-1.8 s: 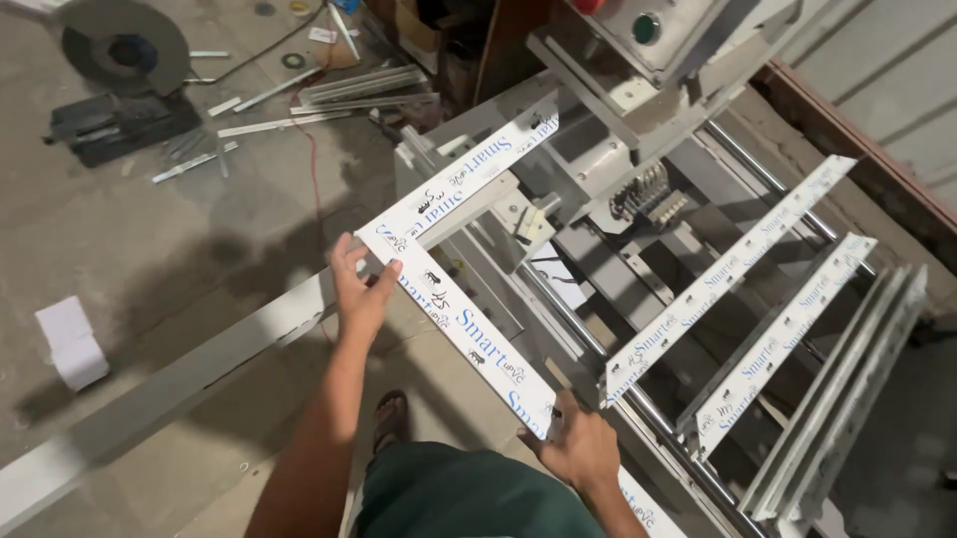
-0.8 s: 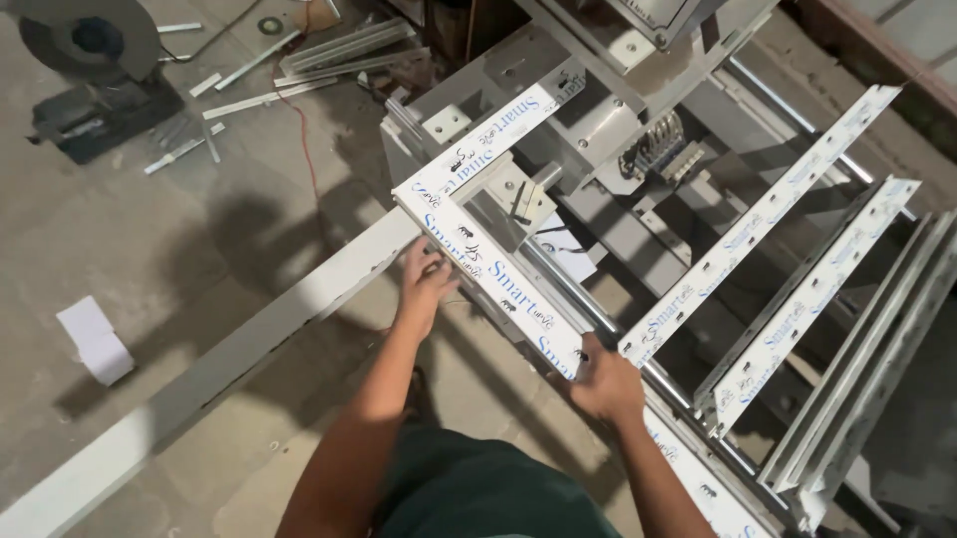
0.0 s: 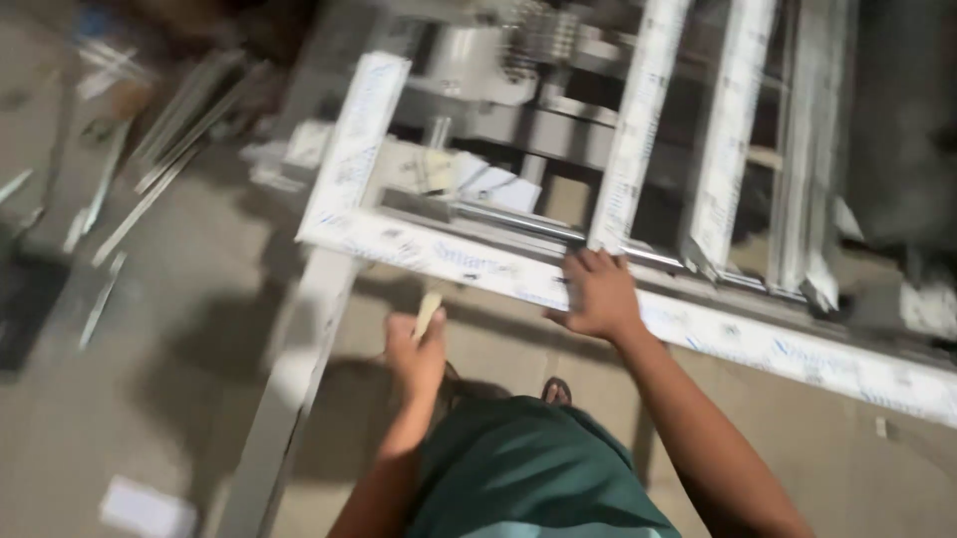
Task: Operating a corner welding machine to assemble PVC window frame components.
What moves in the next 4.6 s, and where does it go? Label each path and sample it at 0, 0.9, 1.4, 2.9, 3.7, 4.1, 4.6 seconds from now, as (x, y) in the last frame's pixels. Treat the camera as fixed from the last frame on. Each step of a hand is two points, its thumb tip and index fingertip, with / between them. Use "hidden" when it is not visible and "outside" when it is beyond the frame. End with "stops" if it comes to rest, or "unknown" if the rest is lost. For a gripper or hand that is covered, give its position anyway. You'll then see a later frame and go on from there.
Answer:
U-shaped welded white PVC frame: (665, 321) (740, 331) (758, 328) (726, 332) (668, 317) stops
short mitred white PVC profile: (736, 112) (736, 112) (736, 112) (736, 112) (736, 112) (736, 112) (739, 91)
small cream insert block: (428, 314) outside outside outside (825, 281) (756, 234) (738, 158)
small cream insert block: hidden hidden hidden (956, 462) (897, 295) (848, 269) (841, 269)
left hand: (439, 313)/(421, 329) outside outside outside (840, 277)/(844, 296) (764, 231)/(763, 242) (759, 189)/(727, 162)
right hand: (547, 318)/(568, 270) outside outside outside/(949, 457) (889, 297)/(869, 294) (837, 266)/(834, 264) (834, 268)/(833, 262)

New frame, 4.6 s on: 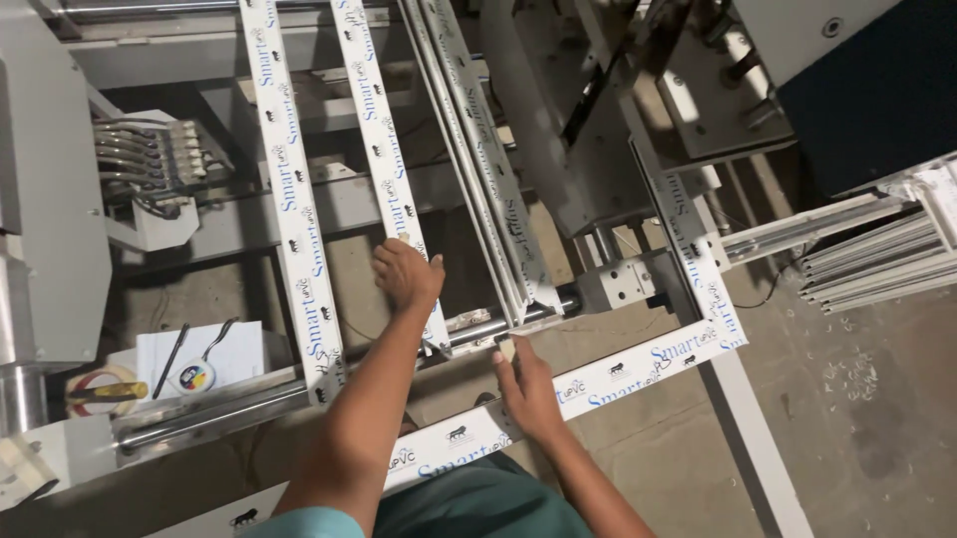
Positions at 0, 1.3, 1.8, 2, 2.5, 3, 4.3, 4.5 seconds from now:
short mitred white PVC profile: (383, 157) (444, 189) (406, 416) (406, 416) (453, 440) (488, 450) (417, 475) (412, 473)
small cream insert block: (402, 239) (476, 360) (388, 445) (351, 481) outside outside hidden hidden
small cream insert block: (507, 348) (564, 258) (604, 386) (584, 377) outside outside hidden hidden
left hand: (438, 257)/(393, 248) (444, 339)/(459, 307) outside outside outside outside outside outside
right hand: (498, 355)/(501, 340) (543, 314)/(549, 250) (628, 429)/(582, 373) (613, 415)/(569, 354) outside outside outside outside

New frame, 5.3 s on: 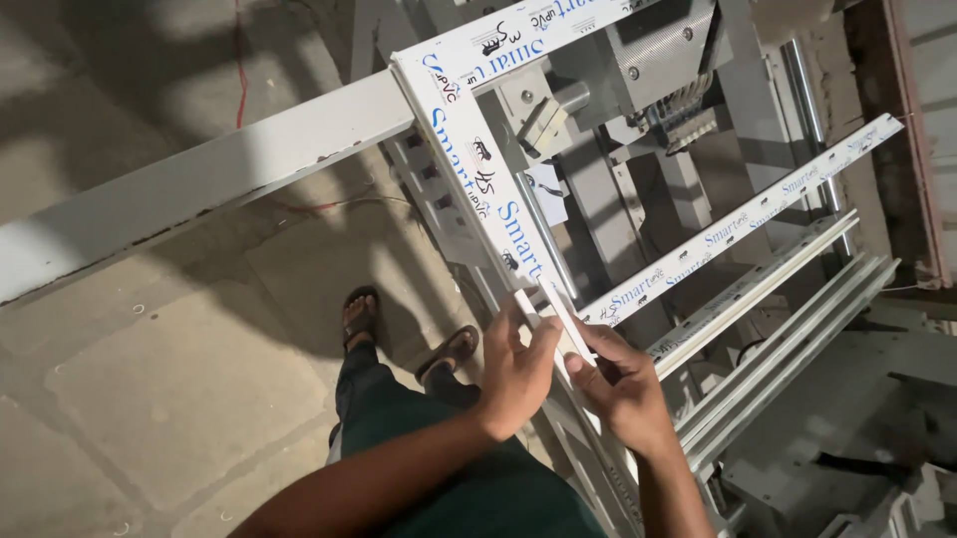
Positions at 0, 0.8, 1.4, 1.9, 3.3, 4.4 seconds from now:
short mitred white PVC profile: (628, 456) (623, 462) (634, 464) (694, 522) (675, 487) outside
small cream insert block: hidden hidden hidden hidden (687, 429) outside
left hand: (554, 319)/(554, 297) (543, 319)/(543, 298) (544, 305)/(545, 282) (579, 270)/(547, 264) (557, 333)/(529, 295) outside
right hand: (569, 361)/(564, 321) (562, 361)/(559, 316) (568, 351)/(564, 312) (592, 374)/(610, 338) (679, 445)/(692, 443) outside

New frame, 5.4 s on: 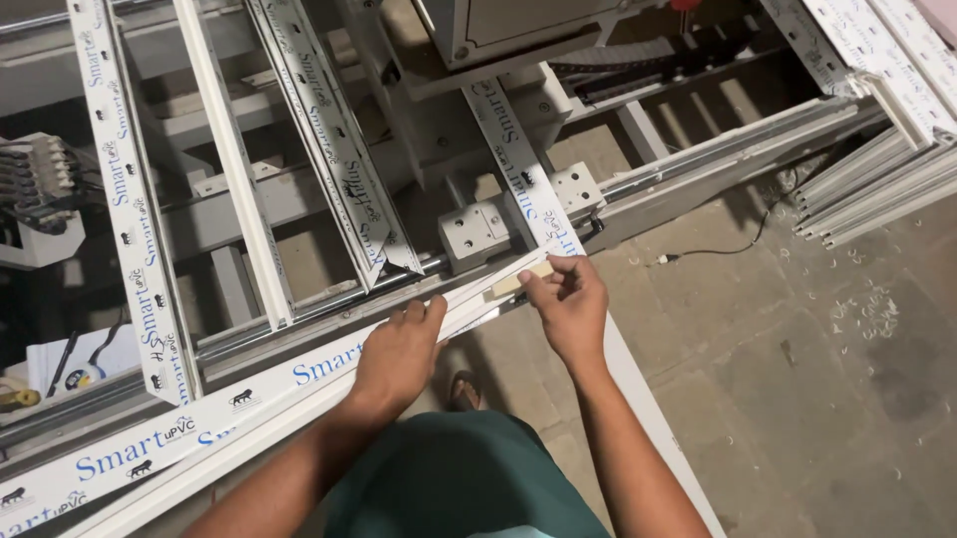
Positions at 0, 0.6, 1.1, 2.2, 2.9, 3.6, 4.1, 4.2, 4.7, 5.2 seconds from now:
short mitred white PVC profile: (269, 426) (288, 363) (403, 302) (476, 285) (476, 284) (472, 288) (371, 331) (356, 331) (270, 368) (235, 390)
small cream insert block: (519, 279) (537, 281) (533, 277) (550, 275) (541, 285) (524, 286) (524, 282) (524, 280) (525, 276) (532, 274)
left hand: (441, 341)/(433, 310) (434, 329)/(453, 298) (489, 315)/(503, 270) (473, 321)/(521, 284) (470, 325)/(522, 288) (483, 321)/(524, 279) (502, 280)/(491, 277) (502, 283)/(490, 286) (502, 284)/(486, 288) (509, 279)/(489, 288)
right hand: (526, 276)/(546, 266) (548, 279)/(566, 268) (538, 283)/(570, 263) (543, 279)/(572, 264) (552, 283)/(585, 262) (547, 278)/(553, 270) (549, 273)/(553, 265) (547, 271)/(551, 263) (546, 266)/(552, 264) (550, 263)/(555, 257)

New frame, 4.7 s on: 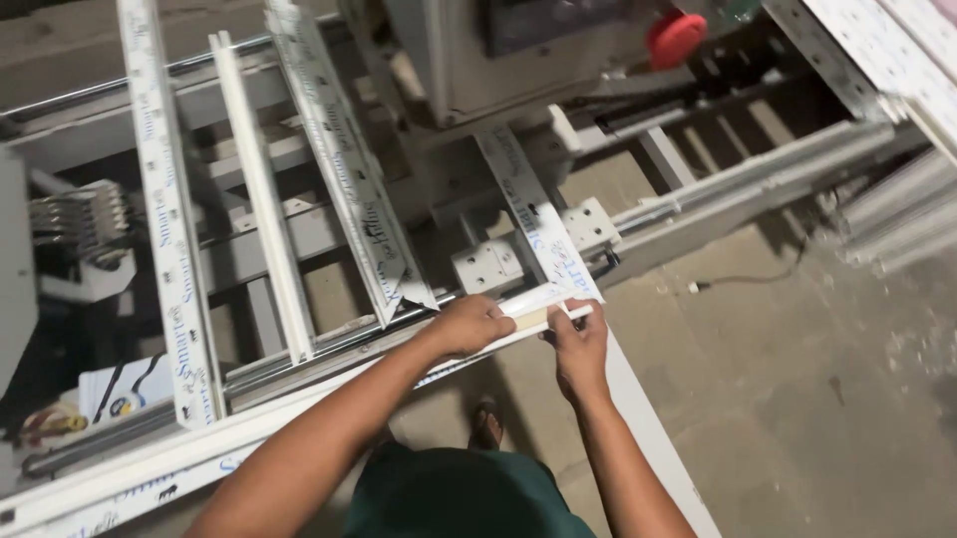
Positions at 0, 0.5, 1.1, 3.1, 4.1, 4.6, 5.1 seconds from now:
short mitred white PVC profile: (269, 418) (252, 427) (210, 455) (245, 194) stops
small cream insert block: hidden outside hidden (189, 56) hidden hidden hidden
small cream insert block: (531, 318) (539, 316) hidden hidden (259, 317) stops
left hand: (509, 326)/(495, 329) (516, 321)/(497, 329) (349, 424)/(300, 382) (271, 433)/(263, 434) unknown
right hand: (553, 308)/(559, 305) (558, 305)/(564, 298) (483, 367)/(489, 315) (307, 275)/(324, 259) (309, 361)/(325, 332) (294, 369)/(312, 343) (296, 371)/(315, 346)

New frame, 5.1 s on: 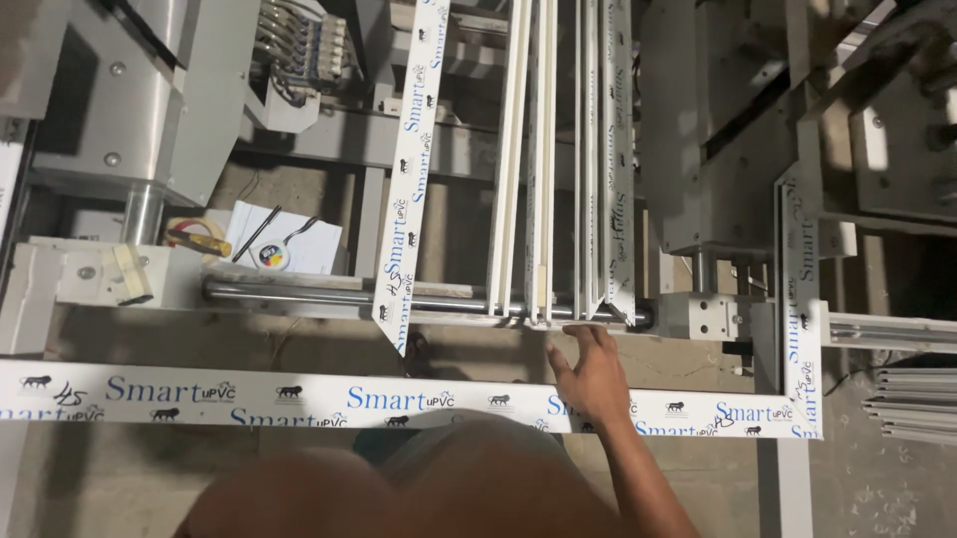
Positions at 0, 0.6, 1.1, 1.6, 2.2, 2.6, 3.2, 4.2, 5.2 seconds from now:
long mitred white PVC profile: (416, 134) (420, 132) (457, 120) (536, 215) (498, 164) (491, 33) (525, 16) outside outside
right hand: (555, 349)/(570, 330) (547, 328)/(562, 316) (466, 304)/(481, 260) (655, 425)/(695, 381) (554, 234)/(581, 188) (551, 99)/(579, 50) (519, 59)/(538, 3) (514, 27)/outside (509, 381)/(533, 328)

